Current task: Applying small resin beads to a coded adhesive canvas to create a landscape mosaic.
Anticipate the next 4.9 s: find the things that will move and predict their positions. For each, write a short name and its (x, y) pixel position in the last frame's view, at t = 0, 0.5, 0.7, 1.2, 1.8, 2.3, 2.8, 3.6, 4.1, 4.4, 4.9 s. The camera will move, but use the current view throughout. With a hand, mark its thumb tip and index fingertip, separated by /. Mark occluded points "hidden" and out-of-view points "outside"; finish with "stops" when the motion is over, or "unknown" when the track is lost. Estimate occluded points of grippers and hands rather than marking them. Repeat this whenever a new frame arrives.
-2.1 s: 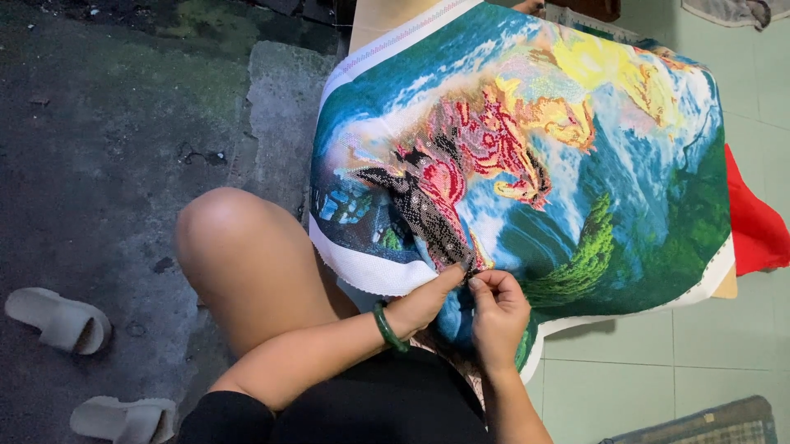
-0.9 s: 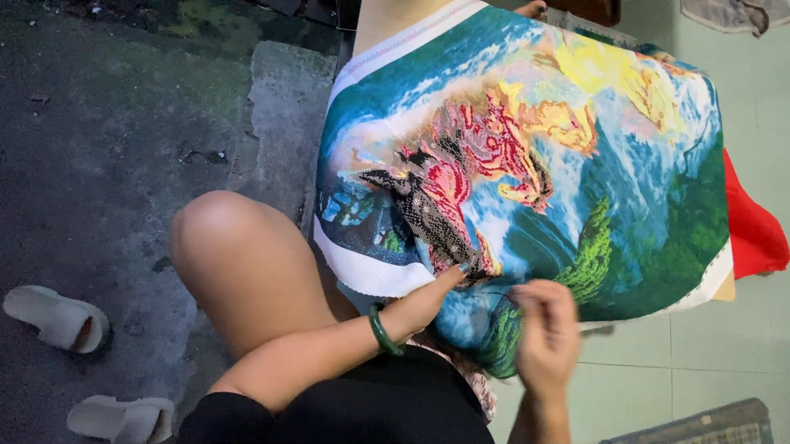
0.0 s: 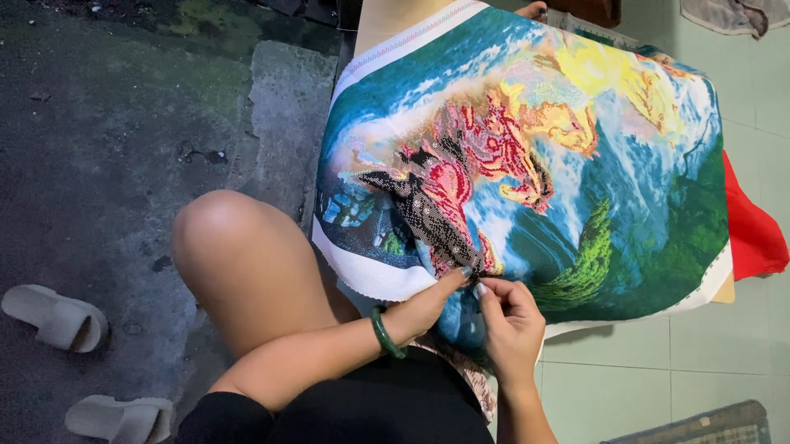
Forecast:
left hand: (462, 272)/(482, 278) (463, 276)/(483, 278) (463, 272)/(480, 278) (459, 273)/(468, 286) (457, 268)/(471, 263) (457, 276)/(476, 281) (458, 274)/(475, 282) (463, 275)/(479, 275) (462, 278)/(482, 276) (463, 275)/(482, 275) (458, 274)/(464, 290)
right hand: (484, 291)/(481, 285) (485, 289)/(481, 284) (483, 291)/(480, 286) (481, 288)/(479, 287) (477, 271)/(469, 268) (703, 369)/(695, 357) (697, 325)/(682, 326) (485, 294)/(483, 286) stops

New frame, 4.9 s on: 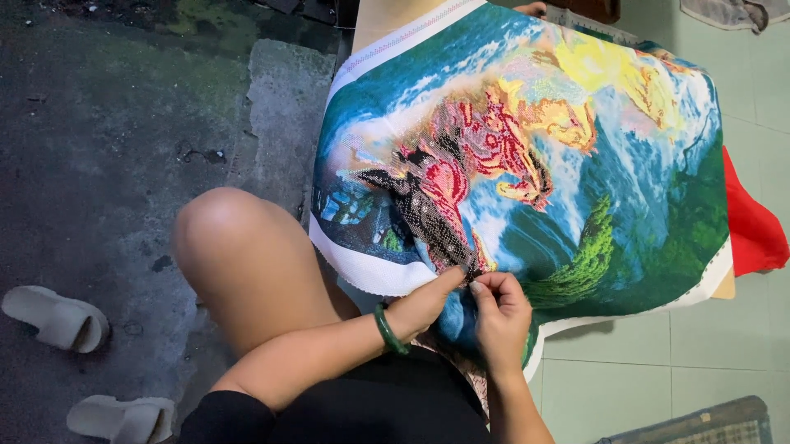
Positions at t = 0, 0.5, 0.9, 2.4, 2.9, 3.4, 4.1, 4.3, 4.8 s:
printed horse landscape canvas: (525, 173) (524, 172) (523, 173) hidden hidden (627, 270) (530, 166) stops
left hand: (456, 271)/(462, 287) (460, 273)/(466, 287) (449, 278)/(472, 267) unknown
right hand: (478, 287)/(476, 284) (479, 286)/(477, 285) (469, 267)/(467, 267) unknown

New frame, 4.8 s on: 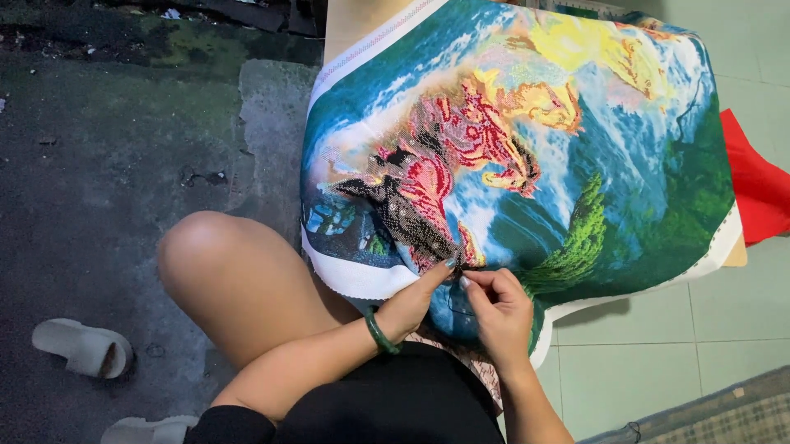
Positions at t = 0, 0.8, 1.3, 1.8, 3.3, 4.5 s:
needle with black thread: (460, 273) (460, 277) (462, 274) (484, 264) (481, 279) (465, 275)
left hand: (443, 266)/(464, 266) (447, 269)/(453, 257) (446, 268)/(459, 258) (442, 272)/(461, 269) (451, 279)/(467, 288) (451, 274)/(469, 278)
right hand: (469, 285)/(465, 279) (459, 282)/(461, 282) (462, 276)/(473, 272) (490, 261)/(485, 262) (494, 292)/(491, 285) (470, 286)/(469, 282)

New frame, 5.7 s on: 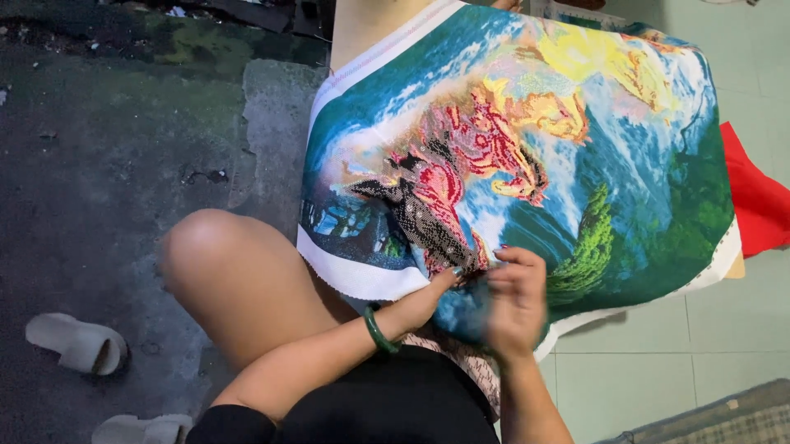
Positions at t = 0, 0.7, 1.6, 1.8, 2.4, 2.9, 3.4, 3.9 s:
needle with black thread: (486, 274) (428, 323) (475, 275) (475, 274) (474, 274) (470, 274) (467, 274) (495, 265)
left hand: (444, 277)/(466, 271) (453, 277)/(451, 313) (457, 276)/(478, 273) (457, 274)/(478, 273) (456, 270)/(476, 272) (464, 261)/(459, 254) (468, 260)/(462, 251) (450, 283)/(461, 279)
right hand: (500, 273)/(493, 276) (449, 336)/(440, 333) (480, 286)/(479, 280) (480, 285)/(479, 279) (478, 283)/(478, 280) (469, 276)/(470, 280) (469, 273)/(480, 275) (519, 271)/(512, 279)

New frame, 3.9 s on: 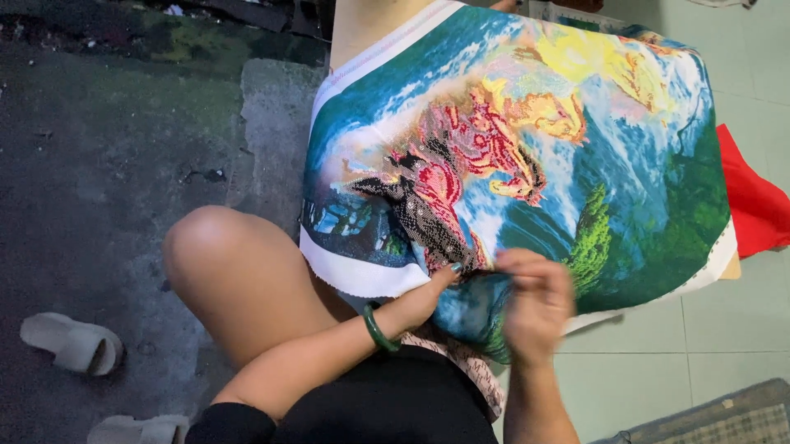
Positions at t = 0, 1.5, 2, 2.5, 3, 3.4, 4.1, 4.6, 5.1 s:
needle with black thread: (495, 264) (473, 273) (474, 272) (470, 276) (470, 258) (477, 270) (491, 293) (475, 273) (473, 272)
left hand: (449, 281)/(460, 278) (458, 272)/(477, 279) (459, 274)/(479, 282) (460, 265)/(473, 266) (464, 265)/(469, 254) (449, 269)/(461, 282) (456, 271)/(473, 279) (459, 271)/(479, 276) (459, 271)/(481, 274)
right hand: (519, 269)/(512, 278) (478, 284)/(477, 280) (480, 283)/(477, 281) (475, 282)/(474, 281) (469, 263)/(485, 246) (606, 301)/(607, 302) (505, 299)/(501, 292) (479, 284)/(479, 279) (480, 283)/(478, 280)

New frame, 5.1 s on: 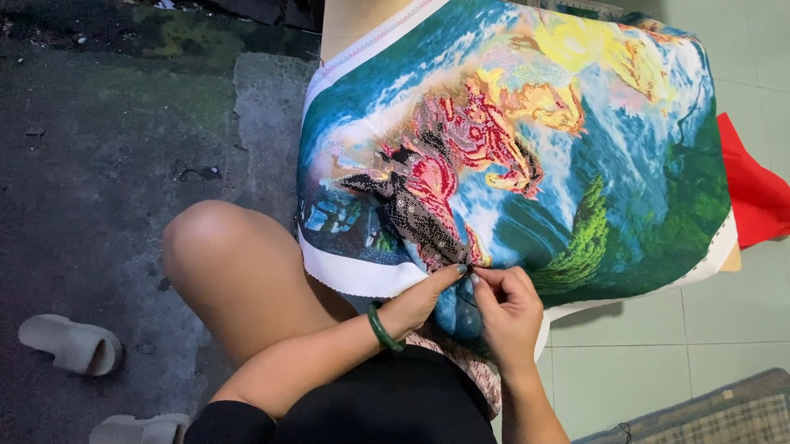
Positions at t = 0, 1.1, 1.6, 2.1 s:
left hand: (457, 268)/(479, 272) (468, 266)/(475, 257) (470, 268)/(481, 264) (475, 261)/(474, 254)

